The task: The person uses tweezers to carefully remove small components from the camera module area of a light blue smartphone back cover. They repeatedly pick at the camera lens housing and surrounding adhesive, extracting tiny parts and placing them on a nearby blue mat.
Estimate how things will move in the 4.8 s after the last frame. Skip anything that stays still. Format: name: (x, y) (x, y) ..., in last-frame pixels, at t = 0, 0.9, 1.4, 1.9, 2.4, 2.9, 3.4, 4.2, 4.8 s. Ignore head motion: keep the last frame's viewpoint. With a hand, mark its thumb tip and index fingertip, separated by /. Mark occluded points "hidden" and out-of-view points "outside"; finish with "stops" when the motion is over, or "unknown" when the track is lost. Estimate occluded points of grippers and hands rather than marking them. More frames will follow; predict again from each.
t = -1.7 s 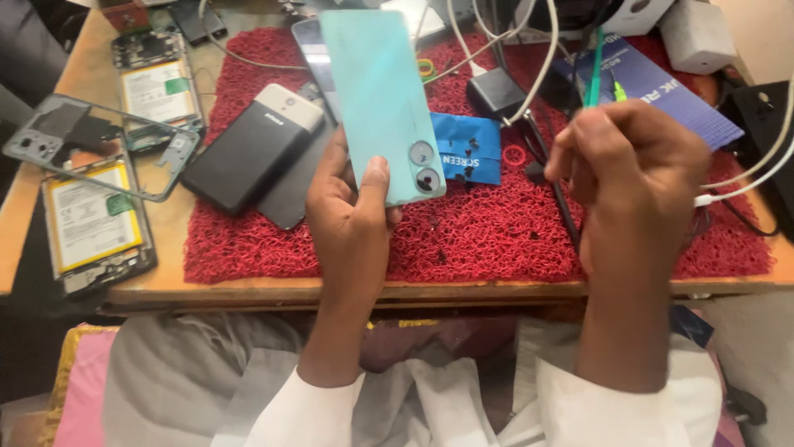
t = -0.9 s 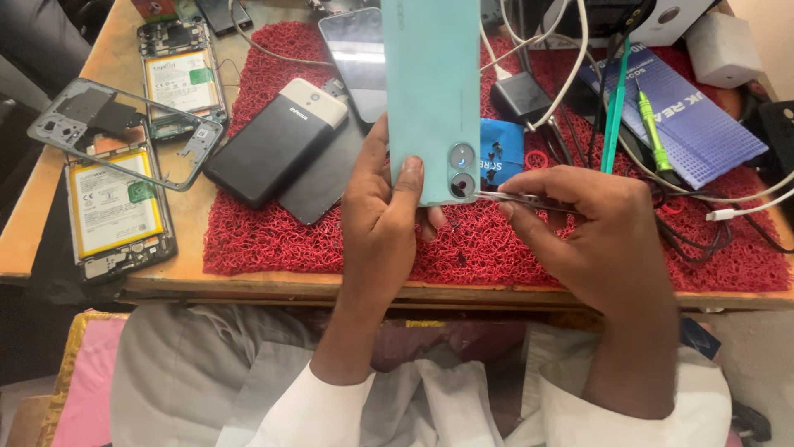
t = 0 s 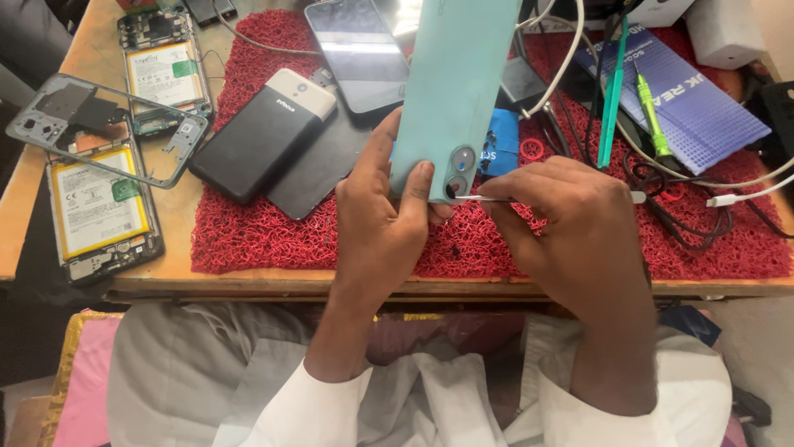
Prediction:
light blue phone back cover: (457, 87) (453, 90) (471, 107) (473, 117) (475, 117) (478, 119) (481, 120) (475, 121) (474, 122)
left hand: (428, 164)/(414, 106) (437, 166)/(417, 98) (438, 162)/(429, 108) (441, 164)/(434, 118) (442, 166)/(432, 117) (444, 167)/(433, 121) (444, 168)/(432, 121) stops
right hand: (489, 205)/(486, 191) (495, 198)/(500, 174) (485, 206)/(486, 190) (481, 208)/(482, 192) (484, 205)/(486, 191) (483, 211)/(485, 191) (476, 213)/(476, 195) stops

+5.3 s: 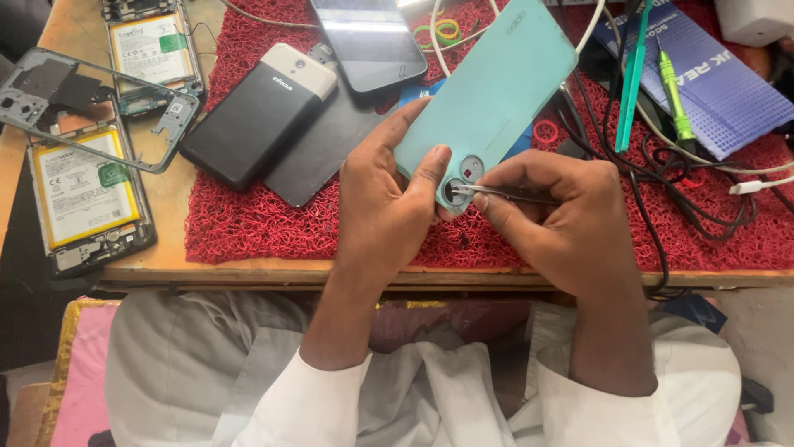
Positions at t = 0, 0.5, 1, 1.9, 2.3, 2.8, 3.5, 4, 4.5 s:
light blue phone back cover: (486, 102) (485, 102) (462, 92) (491, 75) (494, 81) (496, 84) (503, 88) (491, 92) (488, 96)
left hand: (446, 147)/(433, 94) (446, 144)/(438, 100) (447, 140)/(426, 76) (436, 139)/(433, 100) stops
right hand: (482, 200)/(482, 187) (481, 200)/(480, 183) (479, 184)/(484, 173) (470, 184)/(473, 172) (478, 185)/(480, 173) (483, 183)/(487, 175) (482, 184)/(483, 171) (471, 185)/(474, 173) (469, 188)/(474, 178)

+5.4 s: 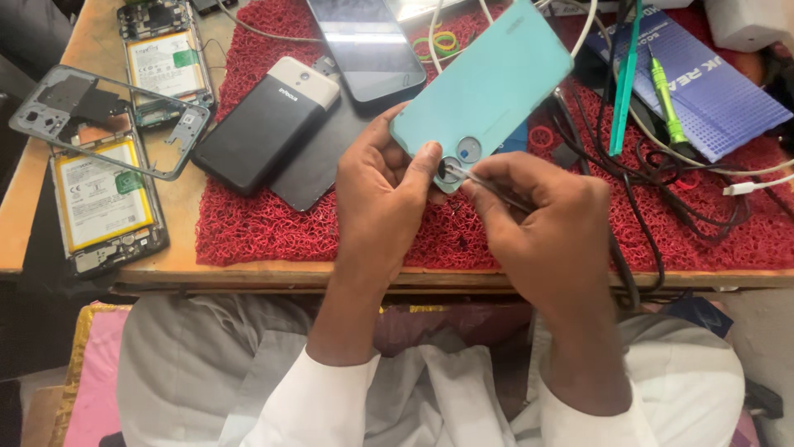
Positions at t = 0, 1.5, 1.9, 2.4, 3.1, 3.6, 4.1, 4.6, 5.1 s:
light blue phone back cover: (481, 93) (475, 81) (461, 76) (436, 73) (447, 71) (440, 67) (425, 62) stops
metal tweezers: (499, 194) (487, 199) (483, 199) (485, 193) (483, 181) (480, 169) (495, 173) stops
left hand: (436, 143)/(428, 102) (438, 140)/(426, 96) (438, 143)/(419, 96) (441, 149)/(427, 103) (442, 148)/(456, 140) (444, 149)/(456, 145) (431, 138)/(447, 131) stops
right hand: (473, 183)/(480, 173) (464, 186)/(468, 187) (461, 182)/(465, 184) (464, 174)/(470, 177) (472, 179)/(477, 183) (466, 163)/(479, 161) (473, 168)/(482, 144) (470, 162)/(479, 147) (475, 161)/(482, 148)

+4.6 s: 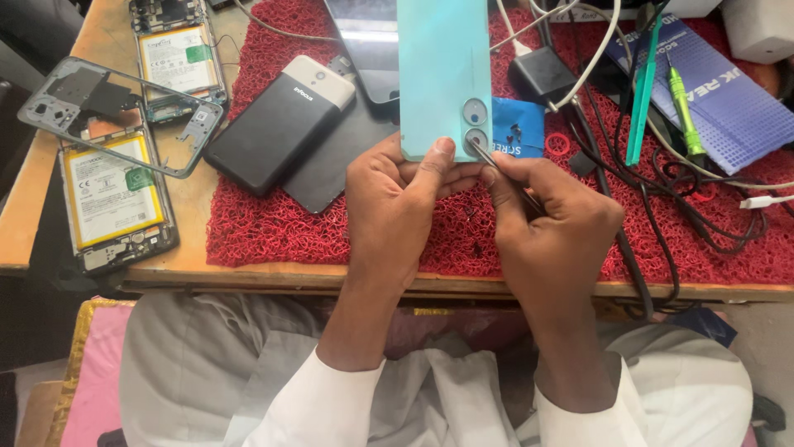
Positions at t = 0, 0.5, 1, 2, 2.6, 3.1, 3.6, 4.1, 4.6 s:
light blue phone back cover: (444, 65) (448, 65) (447, 63) (442, 64) (444, 66) (445, 67) (443, 67) (439, 65) (427, 60)
metal tweezers: (514, 183) (515, 183) (509, 174) (505, 183) (509, 176) (501, 168) (500, 161) (494, 161) (554, 168)
right hand: (488, 168)/(498, 152) (493, 166)/(501, 153) (495, 165)/(501, 155) (497, 186)/(517, 181) (519, 177)/(520, 172) (512, 175)/(514, 168) (507, 170)/(512, 152) (506, 163)/(503, 153) (542, 163)/(548, 151)

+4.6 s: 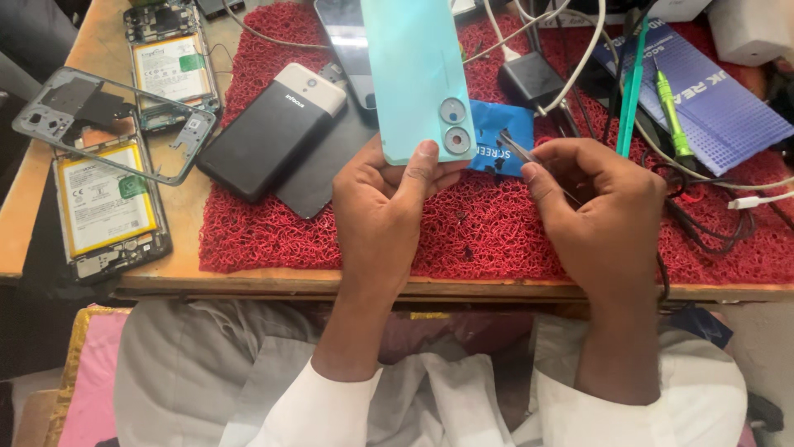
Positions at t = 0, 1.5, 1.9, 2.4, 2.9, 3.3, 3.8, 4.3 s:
metal tweezers: (543, 171) (558, 198) (546, 223) (539, 211) (535, 210) (534, 208) (531, 204) (530, 202)
right hand: (532, 167)/(538, 155) (536, 190)/(533, 168) (525, 224)/(530, 202) (520, 207)/(525, 193) (520, 203)/(521, 188) (525, 207)/(526, 190) (522, 200)/(525, 186) (518, 195)/(523, 186)

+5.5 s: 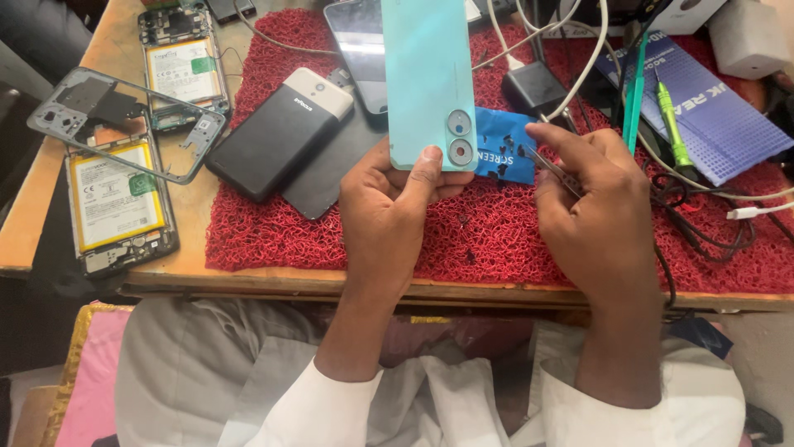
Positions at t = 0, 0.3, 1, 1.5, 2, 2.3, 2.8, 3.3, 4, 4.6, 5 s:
metal tweezers: (558, 175) (547, 172) (555, 199) (503, 239) (491, 229) (502, 212) (510, 222) (530, 227) stops
right hand: (542, 173)/(532, 132) (518, 159)/(525, 142) (527, 192)/(516, 168) (486, 237)/(480, 216) (484, 227)/(475, 209) (494, 215)/(486, 192) (470, 225)/(464, 209) (473, 228)/(468, 209) (465, 220)/(470, 203) (524, 124)/(525, 127) (525, 129)/(525, 119)

